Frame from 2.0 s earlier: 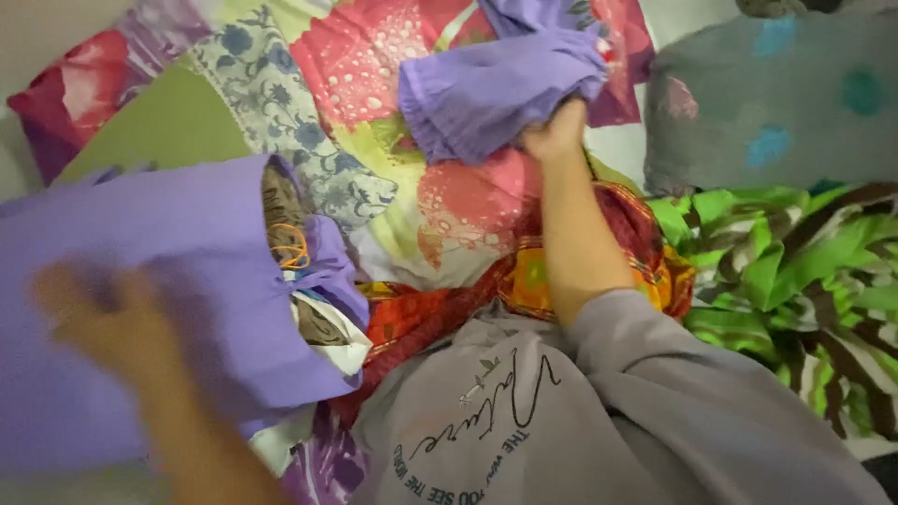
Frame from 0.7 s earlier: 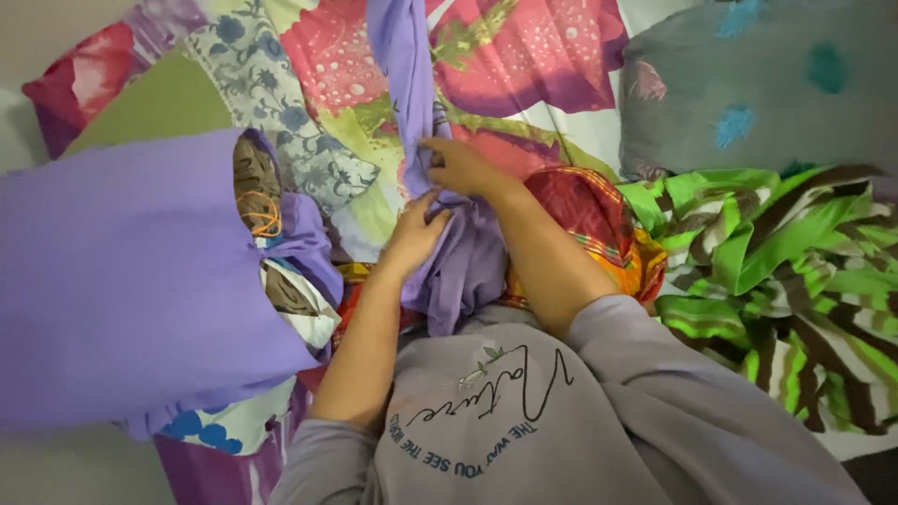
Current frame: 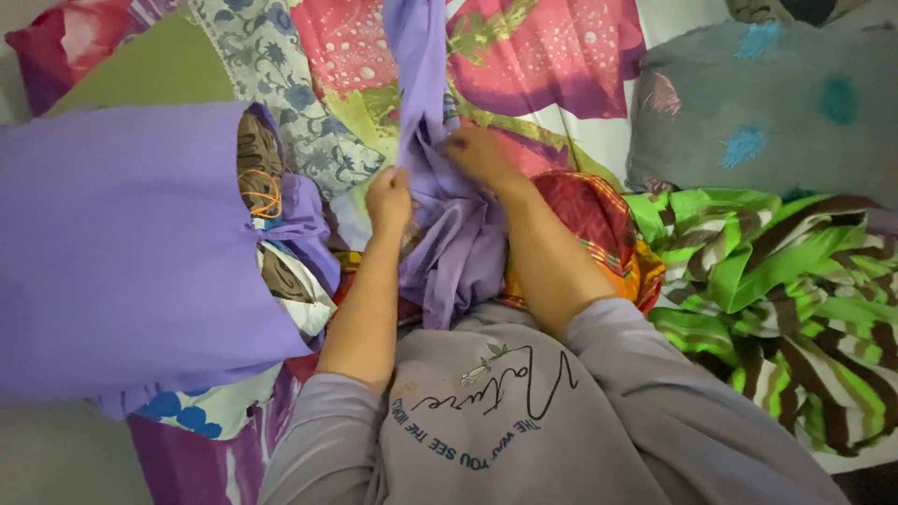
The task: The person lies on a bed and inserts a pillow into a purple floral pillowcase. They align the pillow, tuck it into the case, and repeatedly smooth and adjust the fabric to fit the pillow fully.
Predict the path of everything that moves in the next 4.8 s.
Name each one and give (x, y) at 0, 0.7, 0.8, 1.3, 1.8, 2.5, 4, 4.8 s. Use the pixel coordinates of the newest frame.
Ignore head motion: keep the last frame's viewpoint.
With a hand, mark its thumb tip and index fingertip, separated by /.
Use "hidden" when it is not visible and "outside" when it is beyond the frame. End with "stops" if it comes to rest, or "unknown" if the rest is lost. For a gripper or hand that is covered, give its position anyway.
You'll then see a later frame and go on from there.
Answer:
purple embroidered pillowcase: (429, 154) (433, 132) (431, 131) (425, 132) (452, 123) (445, 88) outside outside
left hand: (405, 171)/(405, 177) (365, 176)/(366, 198) (346, 166)/(350, 192) (360, 185)/(360, 183) (389, 164)/(378, 132) (399, 49)/(364, 27) outside outside
right hand: (443, 150)/(444, 147) (482, 134)/(491, 113) (500, 119)/(495, 122) (489, 111)/(492, 111) (487, 99)/(490, 66) (468, 27)/outside outside outside

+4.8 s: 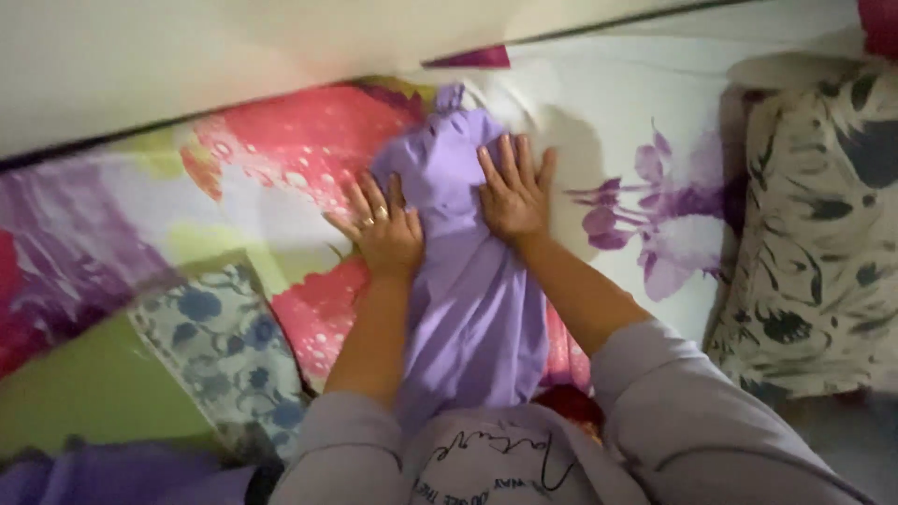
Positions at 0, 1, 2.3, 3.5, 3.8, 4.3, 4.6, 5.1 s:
purple embroidered pillowcase: (470, 274) (503, 319) (462, 308) (486, 379) (476, 405) (474, 396) (471, 428) (467, 445)
left hand: (407, 207)/(393, 174) (500, 327)/(490, 290) (449, 339)/(443, 347) (473, 414)/(478, 393) (454, 440)/(457, 416) (473, 438)/(468, 416) (432, 480)/(422, 450) (439, 489)/(438, 480)
right hand: (481, 186)/(480, 149) (454, 266)/(451, 208) (458, 336)/(472, 326) (526, 458)/(520, 424) (537, 467)/(534, 431) (508, 462)/(513, 428) (538, 452)/(570, 435) (503, 463)/(503, 462)

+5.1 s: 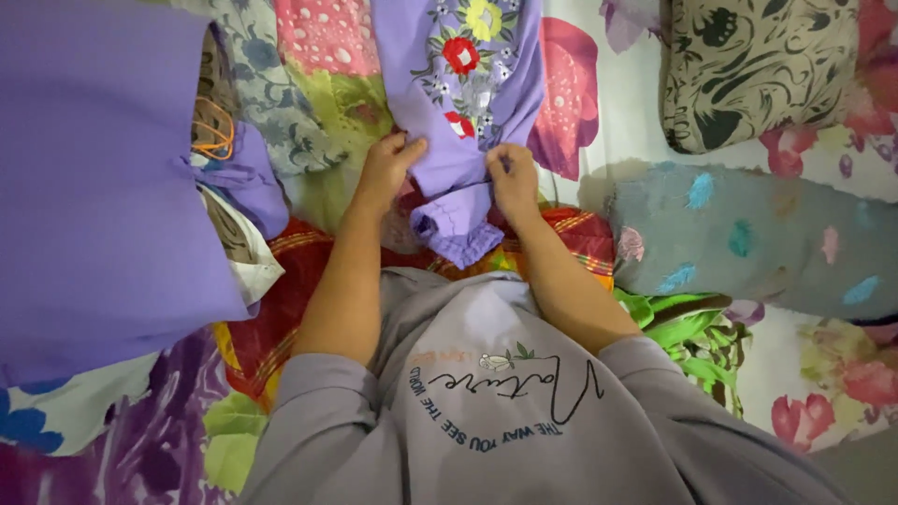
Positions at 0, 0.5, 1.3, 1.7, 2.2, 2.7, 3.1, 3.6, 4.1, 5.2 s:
purple embroidered pillowcase: (460, 70) (461, 67) (464, 73) (463, 70) (464, 66) (452, 66) (454, 67) (454, 69) (453, 66) (458, 45)
grey tufted bolster pillow: (761, 238) (761, 238) (761, 238) (761, 238) (761, 238) (761, 238) (768, 239) (773, 245) (776, 242) (641, 235)
left hand: (425, 143)/(423, 151) (451, 174)/(434, 193) (442, 180)/(433, 165) (402, 160)/(387, 180) (422, 173)/(405, 166) (400, 154)/(413, 145) (428, 164)/(400, 153) (434, 187)/(398, 172) (459, 183)/(426, 184) (407, 89)/(425, 83)
right hand: (490, 157)/(489, 158) (482, 186)/(495, 168) (503, 225)/(488, 175) (509, 116)/(527, 121) (545, 120)/(571, 101) (487, 121)/(515, 75) (603, 192)/(639, 165) (646, 237)/(655, 174) (614, 211)/(645, 174) (582, 135)/(562, 128)

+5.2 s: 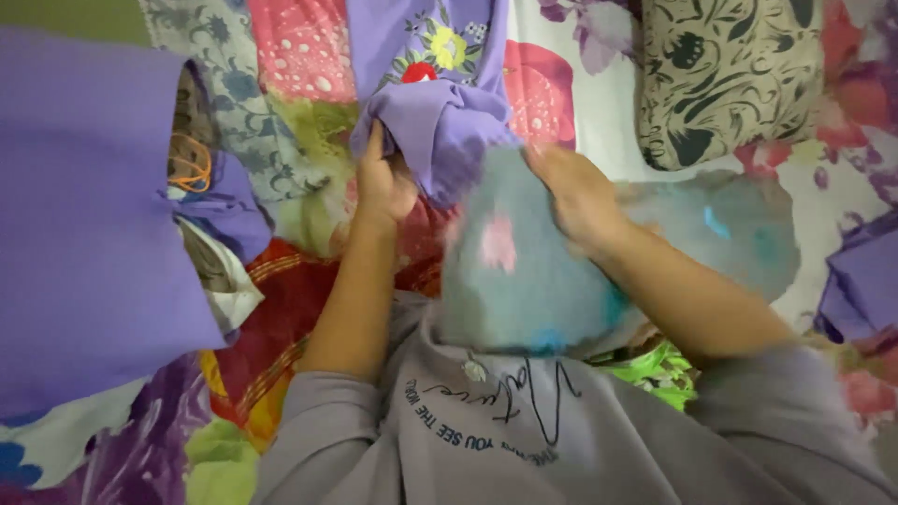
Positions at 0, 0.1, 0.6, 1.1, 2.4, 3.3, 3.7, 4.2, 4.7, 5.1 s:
purple embroidered pillowcase: (428, 77) (429, 81) (429, 90) (421, 85) (410, 80) (410, 47) (422, 47) (417, 48) (408, 46) (409, 42)
grey tufted bolster pillow: (617, 252) (608, 252) (608, 262) (614, 293) (563, 303) (553, 274) (557, 274) (548, 266) stops
left hand: (379, 120)/(398, 113) (368, 141)/(391, 135) (406, 170)/(400, 176) (397, 161)/(403, 189) (364, 112)/(373, 105) (348, 142)/(353, 129) (368, 157)/(362, 138) (386, 161)/(373, 135) (408, 127)/(387, 90) (405, 132)/(391, 106)
right hand: (544, 166)/(525, 159) (499, 124)/(504, 150) (688, 221)/(696, 226) (747, 315)/(746, 329) (431, 238)/(421, 202) (444, 116)/(446, 123) (463, 120)/(481, 70) (450, 113)/(448, 114) (445, 71)/(474, 76) (423, 69)/(439, 82)

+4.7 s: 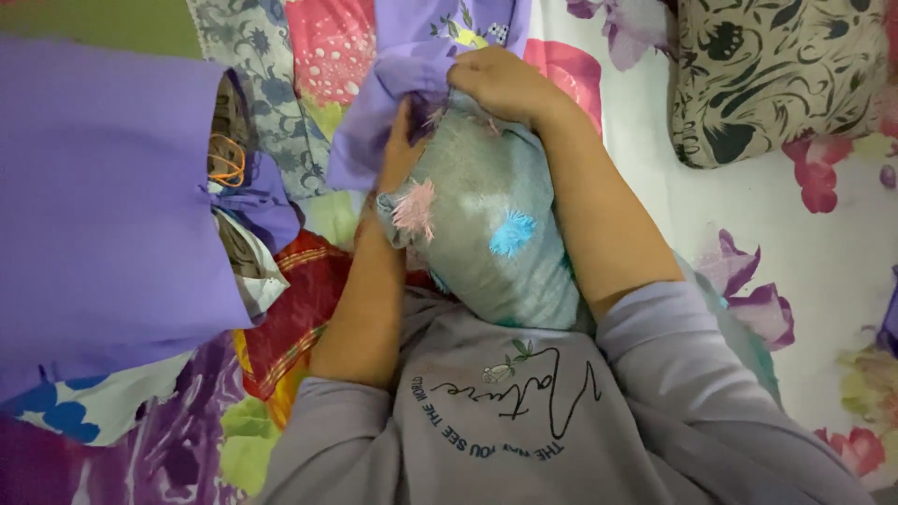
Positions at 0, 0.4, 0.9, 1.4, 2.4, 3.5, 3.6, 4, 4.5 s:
purple embroidered pillowcase: (428, 56) (429, 52) (438, 55) (440, 70) (462, 92) (462, 101) (460, 101) (459, 113) (464, 114)
grey tufted bolster pillow: (554, 267) (554, 269) (554, 269) (556, 279) (575, 278) (574, 285) (572, 285) (565, 286) (565, 287)
left hand: (433, 132)/(413, 98) (429, 137)/(417, 113) (422, 138)/(422, 132) (367, 198)/(374, 198) (494, 121)/(478, 112) (528, 154)/(517, 133) (540, 161)/(529, 119) (539, 200)/(544, 167) (492, 179)/(453, 153)
right hand: (457, 78)/(483, 81) (436, 76)/(453, 88) (426, 123)/(435, 111) (459, 127)/(460, 126) (589, 85)/(570, 83) (555, 132)/(551, 140) (569, 144)/(579, 147) (519, 119)/(514, 105) (561, 127)/(577, 139)

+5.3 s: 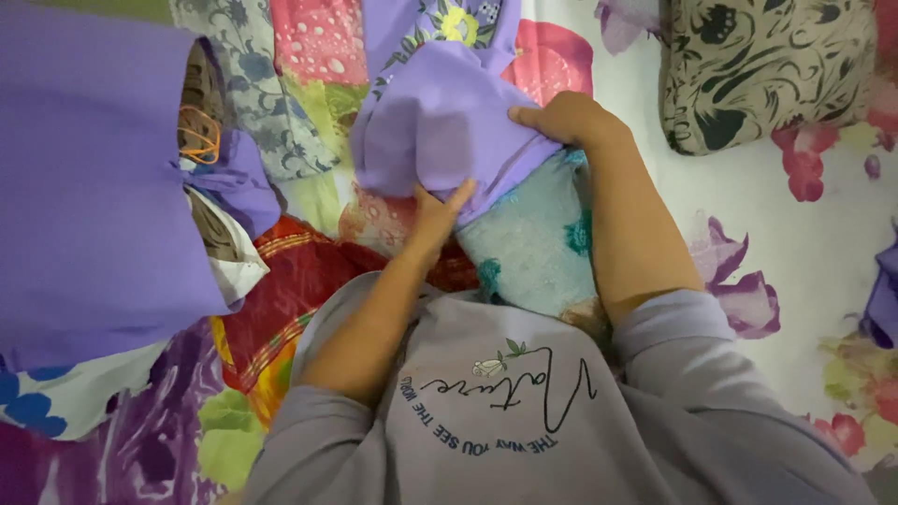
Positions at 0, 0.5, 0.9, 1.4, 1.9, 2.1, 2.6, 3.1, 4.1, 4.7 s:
purple embroidered pillowcase: (445, 95) (448, 93) (454, 99) (442, 106) (440, 104) (438, 103) (439, 107) (444, 97) (446, 60) (448, 60)
grey tufted bolster pillow: (554, 269) (557, 266) (561, 280) (553, 284) (548, 281) (545, 277) (545, 275) (542, 285) (549, 269) (546, 275)
left hand: (471, 181)/(419, 176) (483, 188)/(451, 206) (478, 175)/(440, 178) (498, 216)/(441, 211) (471, 175)/(439, 180) (491, 213)/(440, 205) (482, 205)/(407, 171) (520, 226)/(526, 190) (478, 187)/(420, 181) (470, 164)/(432, 165)
right hand: (508, 111)/(549, 134) (511, 95)/(524, 89) (524, 142)/(565, 146) (481, 127)/(505, 95) (519, 118)/(534, 118) (437, 145)/(434, 91) (492, 118)/(526, 118) (497, 118)/(499, 81) (498, 110)/(508, 80) (528, 114)/(543, 113)

